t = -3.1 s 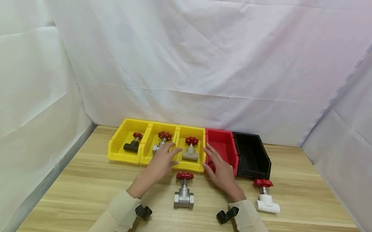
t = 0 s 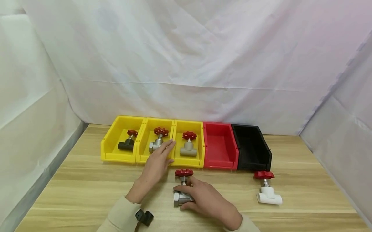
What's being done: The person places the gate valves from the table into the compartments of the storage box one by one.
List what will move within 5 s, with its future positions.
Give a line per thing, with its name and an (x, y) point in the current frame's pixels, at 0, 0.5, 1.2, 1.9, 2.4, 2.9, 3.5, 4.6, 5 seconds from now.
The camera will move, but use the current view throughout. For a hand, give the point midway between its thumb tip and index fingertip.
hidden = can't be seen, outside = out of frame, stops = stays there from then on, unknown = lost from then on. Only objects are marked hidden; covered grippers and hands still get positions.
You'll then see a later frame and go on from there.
silver metal gate valve with red handwheel: (184, 189) (184, 189) (184, 189) (184, 188) (184, 189) (184, 188) (191, 175) (200, 159) (208, 150)
right hand: (176, 201) (175, 202) (175, 201) (175, 201) (175, 200) (175, 199) (184, 186) (193, 170) (201, 160)

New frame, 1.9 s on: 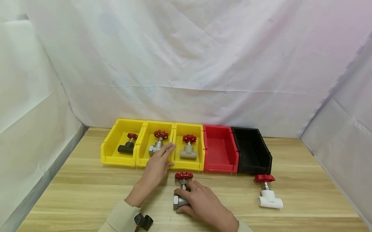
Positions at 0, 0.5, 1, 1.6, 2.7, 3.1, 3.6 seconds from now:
silver metal gate valve with red handwheel: (184, 192) (184, 192) (184, 191) (190, 179) (200, 163) (208, 153) hidden
right hand: (175, 205) (175, 204) (175, 203) (184, 190) (193, 174) (201, 163) unknown

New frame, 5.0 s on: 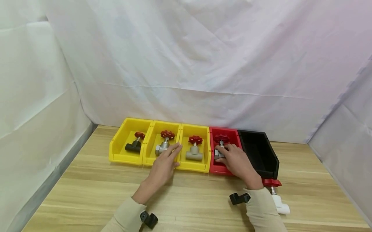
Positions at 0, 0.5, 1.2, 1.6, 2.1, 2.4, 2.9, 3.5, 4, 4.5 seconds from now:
right hand: (216, 156) (216, 157) (215, 159) (216, 159) (216, 160) (217, 160) (218, 158) (237, 164) (260, 181) (271, 197)

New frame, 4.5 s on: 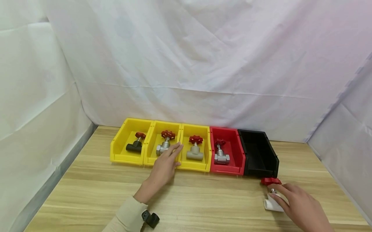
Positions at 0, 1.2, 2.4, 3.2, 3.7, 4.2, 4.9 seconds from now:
white plastic gate valve with red handwheel: (274, 196) (274, 196) (271, 191) (268, 177) (264, 165) (260, 159) (258, 154)
right hand: (271, 196) (268, 208) (266, 203) (265, 189) (260, 177) (256, 169) (254, 163)

